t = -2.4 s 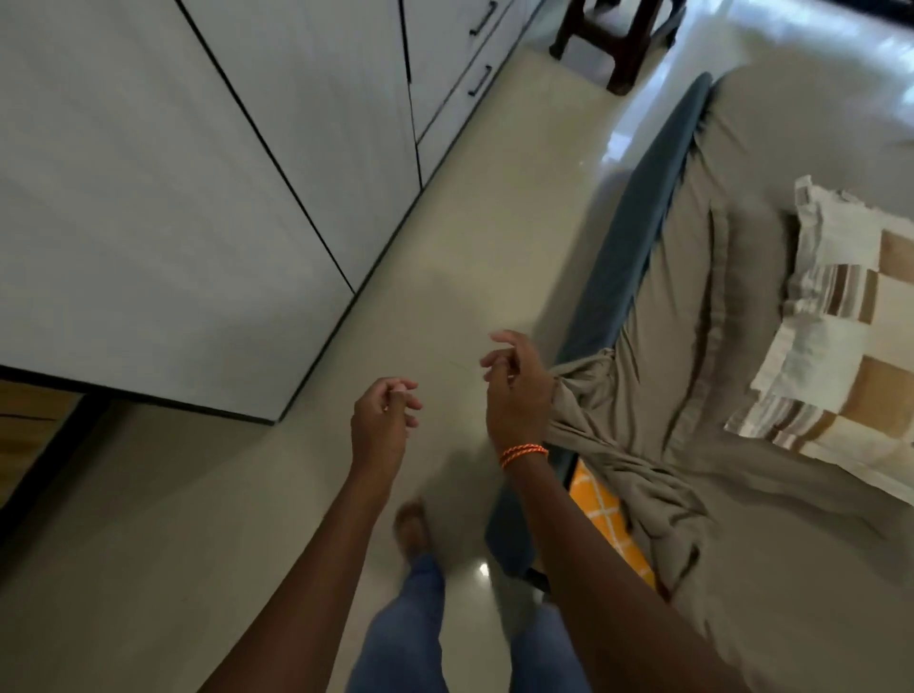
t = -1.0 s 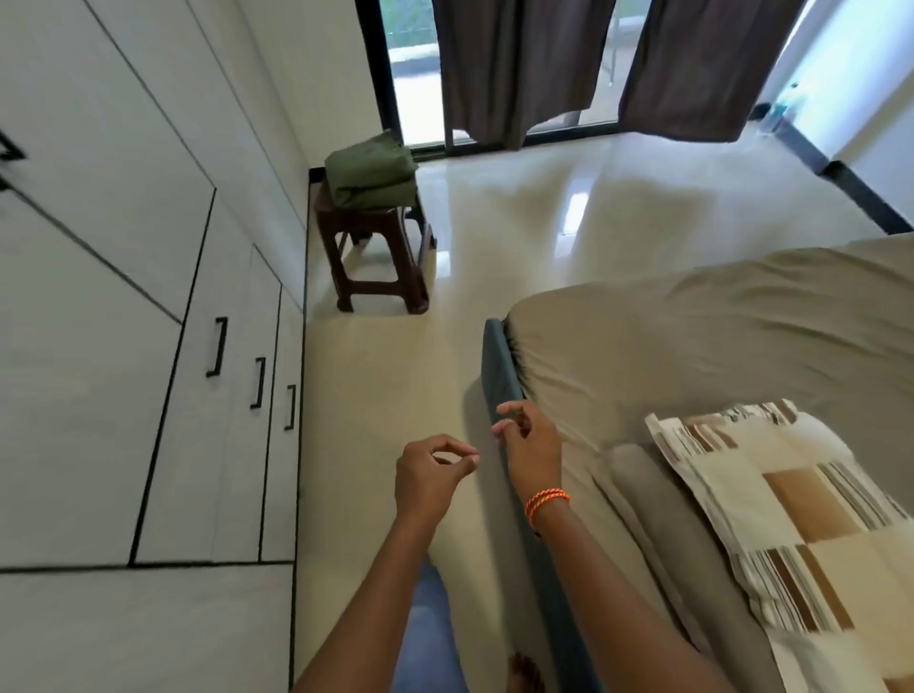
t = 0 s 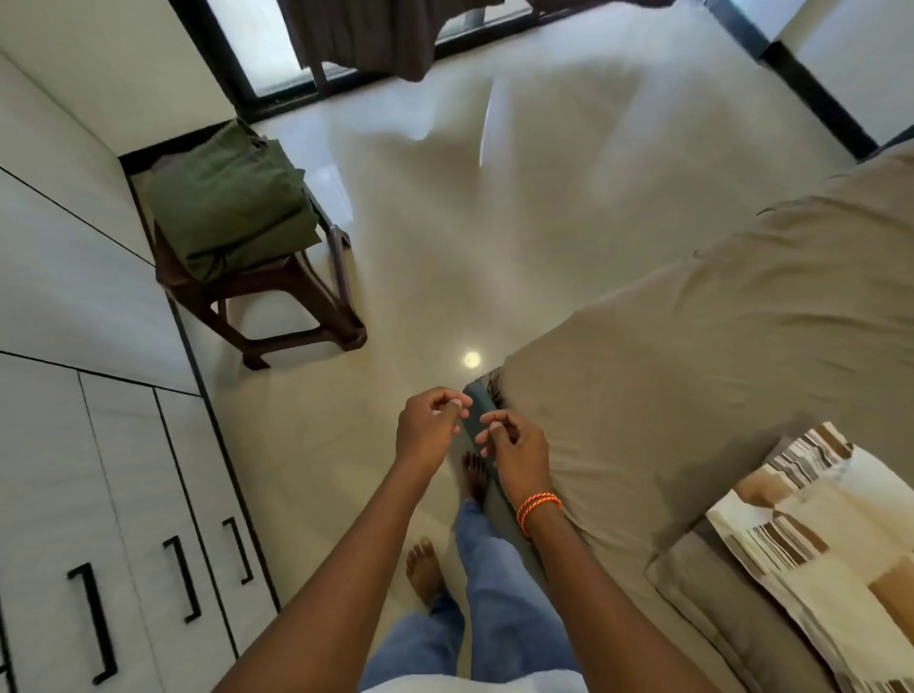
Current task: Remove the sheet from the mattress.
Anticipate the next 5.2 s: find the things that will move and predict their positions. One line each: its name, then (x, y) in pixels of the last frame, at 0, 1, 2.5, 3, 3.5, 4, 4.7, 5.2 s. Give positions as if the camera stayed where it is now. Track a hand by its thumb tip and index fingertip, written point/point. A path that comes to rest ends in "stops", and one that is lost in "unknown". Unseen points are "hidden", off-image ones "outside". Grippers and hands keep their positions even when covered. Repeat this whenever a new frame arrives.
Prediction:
taupe bed sheet: (728, 357) (655, 402) (716, 375) (695, 403) (685, 388) (680, 409) (686, 403) (681, 398)
left hand: (454, 403)/(469, 403) (481, 371)/(479, 370) (613, 331)/(624, 331) (544, 404)/(554, 405) (521, 401)/(528, 411) (563, 386)/(557, 380) (561, 348)/(570, 364) (647, 389)/(625, 398)
right hand: (500, 425)/(482, 423) (509, 374)/(508, 370) (613, 367)/(653, 359) (571, 403)/(592, 400) (553, 405)/(543, 401) (604, 404)/(604, 401) (594, 383)/(589, 377) unknown

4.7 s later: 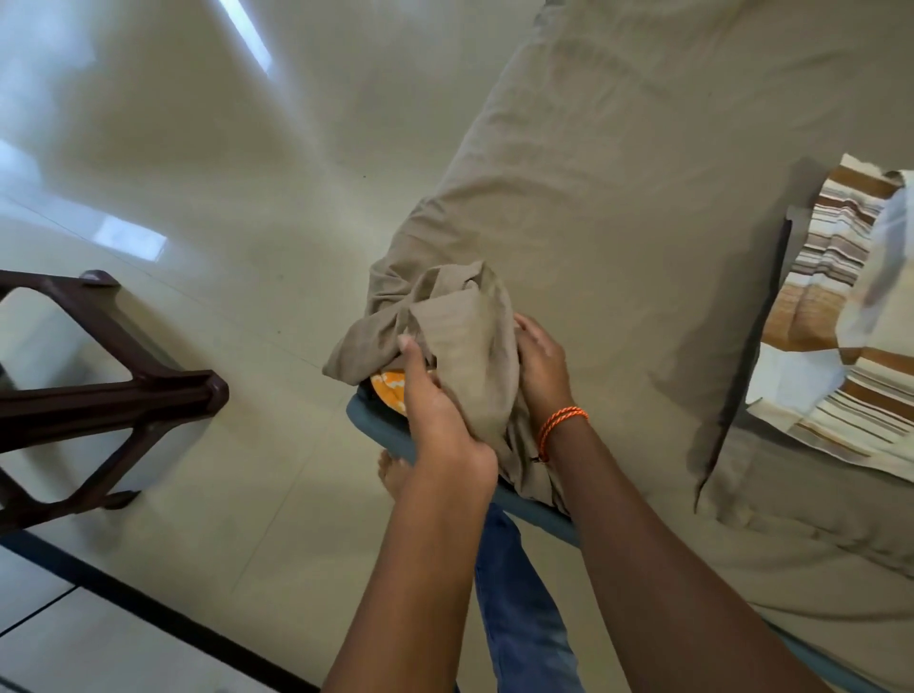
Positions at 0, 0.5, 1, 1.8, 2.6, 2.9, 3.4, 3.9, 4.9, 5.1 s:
taupe bed sheet: (657, 257) (643, 268) (663, 265) (641, 263) (661, 260) (666, 253) (785, 147) stops
left hand: (412, 331)/(451, 334) (596, 338)/(566, 362) (495, 389)/(485, 357) (437, 391)/(411, 375) (405, 418)/(418, 417) (368, 446)/(369, 434) (339, 382)/(360, 365) outside outside outside

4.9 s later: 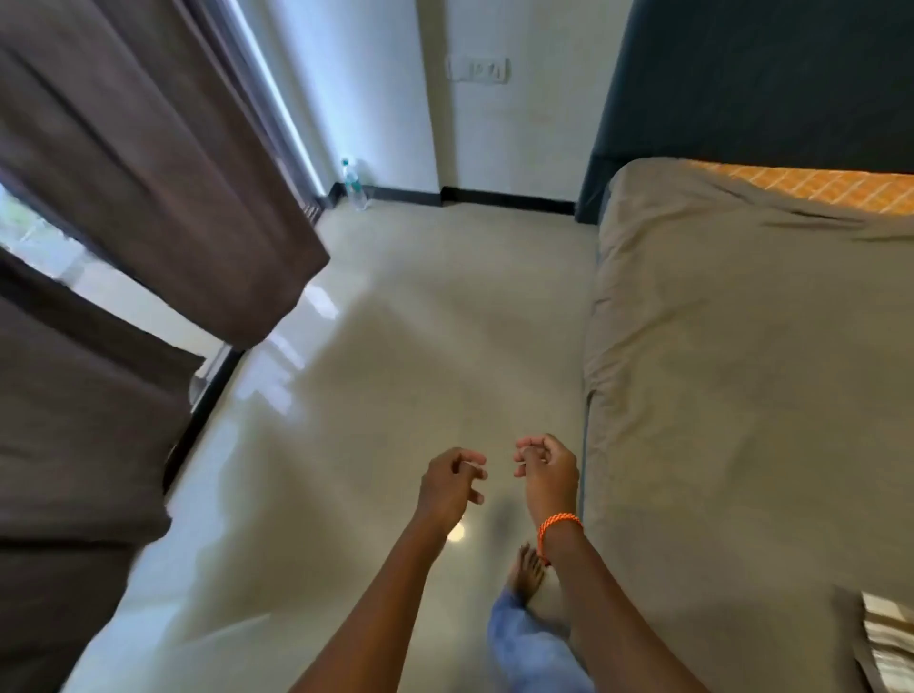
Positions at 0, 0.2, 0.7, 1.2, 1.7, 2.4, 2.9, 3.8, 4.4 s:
taupe bed sheet: (764, 414) (764, 414) (764, 414) (764, 414) (764, 414) (764, 414) (727, 177) (764, 194) (762, 193)
left hand: (468, 465)/(484, 460) (509, 360)/(525, 361) (532, 200)/(544, 200) (600, 120)/(611, 121) (646, 121)/(659, 119) (629, 154)/(631, 153) (623, 162)/(631, 161) (669, 155)/(672, 155) (662, 162)/(657, 170)
right hand: (530, 449)/(519, 447) (560, 349)/(548, 342) (586, 212)/(579, 208) (633, 144)/(628, 138) (677, 138)/(672, 135) (662, 154)/(663, 152) (669, 150)/(673, 151) (724, 183)/(709, 182) (692, 173)/(691, 177)

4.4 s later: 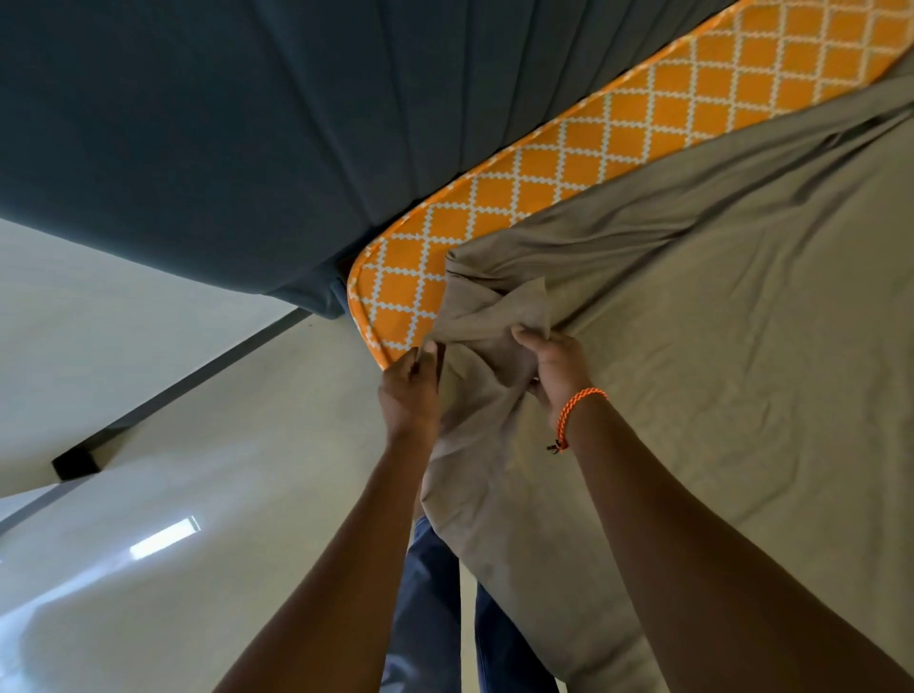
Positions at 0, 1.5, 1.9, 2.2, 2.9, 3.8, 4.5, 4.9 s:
taupe bed sheet: (728, 372) (775, 424) (718, 416) (772, 430) (853, 440) outside stops
left hand: (427, 346)/(434, 373) (465, 397)/(463, 374) (414, 428)/(432, 392) (430, 427)/(450, 413) (541, 484)/(555, 442) outside outside outside
right hand: (510, 333)/(510, 333) (489, 402)/(476, 398) (442, 446)/(444, 468) (526, 403)/(525, 430) (650, 470)/(669, 441) outside outside outside

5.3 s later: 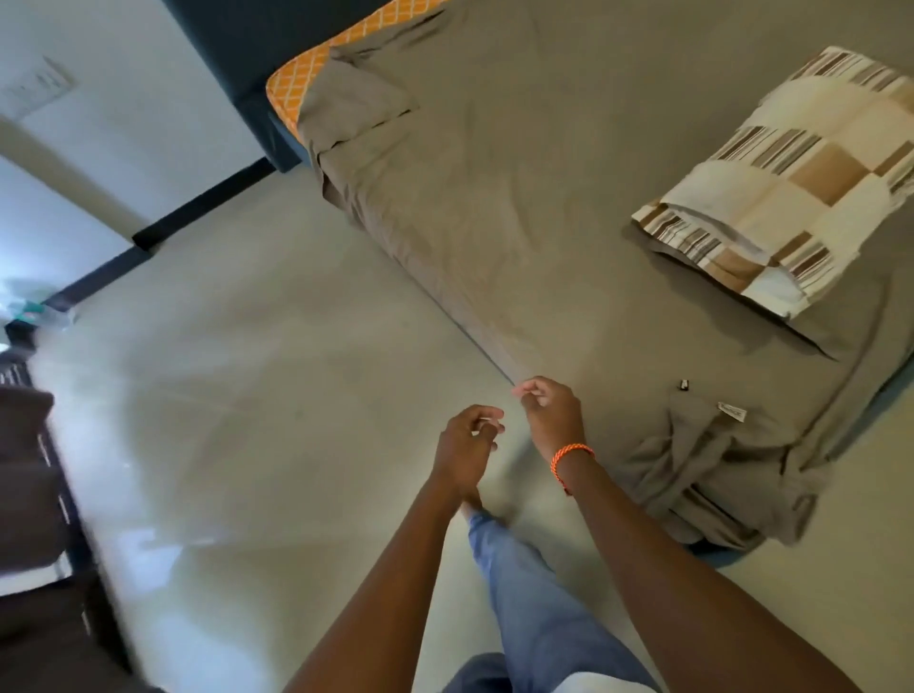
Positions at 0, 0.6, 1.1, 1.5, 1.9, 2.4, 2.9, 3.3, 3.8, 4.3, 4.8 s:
left hand: (487, 428)/(504, 419) (644, 580)/(662, 569) (884, 559)/(902, 542) outside outside outside outside outside outside outside outside
right hand: (530, 402)/(515, 400) (685, 539)/(680, 552) (909, 484)/(910, 494) outside outside outside outside outside outside outside outside

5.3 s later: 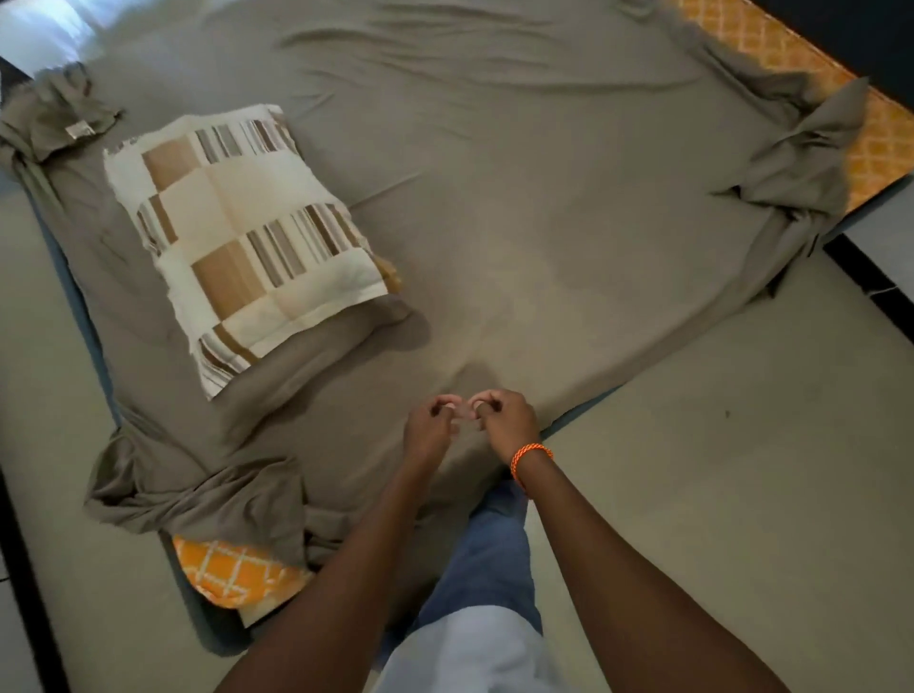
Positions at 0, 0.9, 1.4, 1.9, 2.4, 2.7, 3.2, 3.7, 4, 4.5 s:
taupe bed sheet: (486, 229) (486, 229) (632, 83) (606, 109) (564, 120) (526, 139) (491, 199) (495, 238) stops
left hand: (445, 416)/(460, 408) (768, 146)/(775, 151) (727, 173)/(685, 141) (709, 172)/(681, 150) (610, 129)/(613, 136) (643, 173)/(648, 185) (513, 185)/(472, 209) (518, 247)/(481, 243) (526, 250)/(480, 242) (530, 247)/(482, 241)
right hand: (479, 411)/(467, 413) (755, 127)/(747, 145) (745, 96)/(745, 83) (708, 121)/(696, 127) (666, 142)/(658, 149) (573, 96)/(586, 97) (582, 238)/(575, 238) (557, 148)/(556, 132) (552, 191)/(551, 160) (546, 193)/(533, 171)

